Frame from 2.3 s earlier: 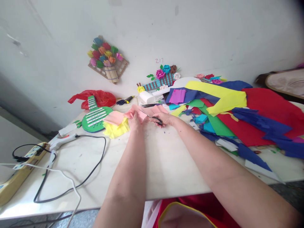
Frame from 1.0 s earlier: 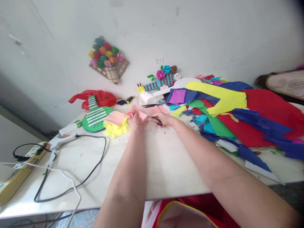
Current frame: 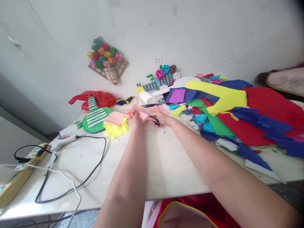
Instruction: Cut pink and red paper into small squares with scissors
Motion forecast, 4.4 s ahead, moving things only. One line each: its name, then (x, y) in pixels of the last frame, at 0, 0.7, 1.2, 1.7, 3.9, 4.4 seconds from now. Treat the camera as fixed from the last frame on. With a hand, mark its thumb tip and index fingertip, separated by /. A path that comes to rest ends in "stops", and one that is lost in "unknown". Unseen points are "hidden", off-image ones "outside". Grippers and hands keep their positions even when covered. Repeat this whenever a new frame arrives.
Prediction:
right hand: (146, 119)/(149, 122) (146, 119)/(150, 122) (145, 120)/(150, 116) (145, 117)/(149, 121) (146, 115)/(151, 119) (146, 114)/(152, 119)

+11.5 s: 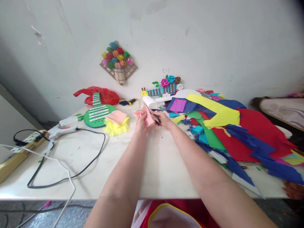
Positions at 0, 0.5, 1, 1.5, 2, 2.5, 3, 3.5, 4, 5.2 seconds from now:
black-handled scissors: (152, 115) (157, 114) (160, 113) (160, 113) (163, 114) (164, 113) (165, 115) (166, 116) (163, 117) (171, 120)
folded pink paper: (146, 117) (147, 117) (147, 117) (146, 117) (146, 117) (146, 117) (145, 117) (144, 116) (143, 116) (140, 118)
left hand: (147, 113)/(146, 112) (148, 114)/(149, 113) (147, 114)/(149, 113) (147, 114)/(147, 113) (146, 114)/(147, 112) (147, 113)/(147, 112) (144, 113)/(144, 112) (144, 114)/(143, 114) (145, 114)/(143, 114) (140, 115)/(138, 114)
right hand: (149, 116)/(153, 120) (151, 114)/(154, 120) (151, 114)/(155, 120) (150, 115)/(154, 119) (151, 115)/(154, 120) (150, 116)/(152, 119) (150, 117)/(152, 120) (149, 116)/(155, 122) (149, 117)/(152, 124) (161, 118)/(161, 124)

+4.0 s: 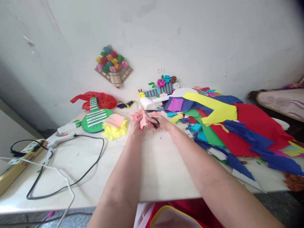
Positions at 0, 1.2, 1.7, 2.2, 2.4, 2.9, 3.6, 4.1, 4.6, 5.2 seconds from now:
black-handled scissors: (152, 120) (161, 121) (160, 121) (155, 120) (153, 118) (153, 116) (155, 113) (160, 119) (168, 120) (168, 120)
right hand: (147, 118)/(151, 125) (158, 119)/(159, 125) (158, 117)/(158, 122) (151, 115)/(152, 121) (150, 112)/(151, 120) (149, 114)/(151, 120) (152, 110)/(154, 115) (161, 121)/(163, 119) unknown

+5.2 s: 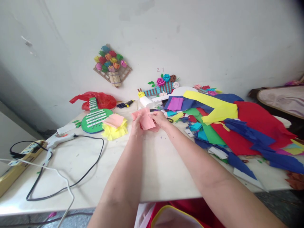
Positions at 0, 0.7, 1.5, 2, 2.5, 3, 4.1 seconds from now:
black-handled scissors: (168, 120) (168, 120) (168, 120) (168, 120) (168, 120) (168, 120) (161, 121)
left hand: (142, 113)/(141, 113) (137, 113)/(138, 114) (136, 112)/(140, 114) (144, 114)/(141, 115) (147, 114)/(145, 114) (148, 115)/(147, 114) (145, 114)/(142, 115)
right hand: (148, 115)/(151, 118) (152, 115)/(153, 118) (148, 118)/(150, 121) (148, 119)/(150, 121) (146, 115)/(150, 119) (148, 114)/(150, 117) (162, 122)/(164, 117)

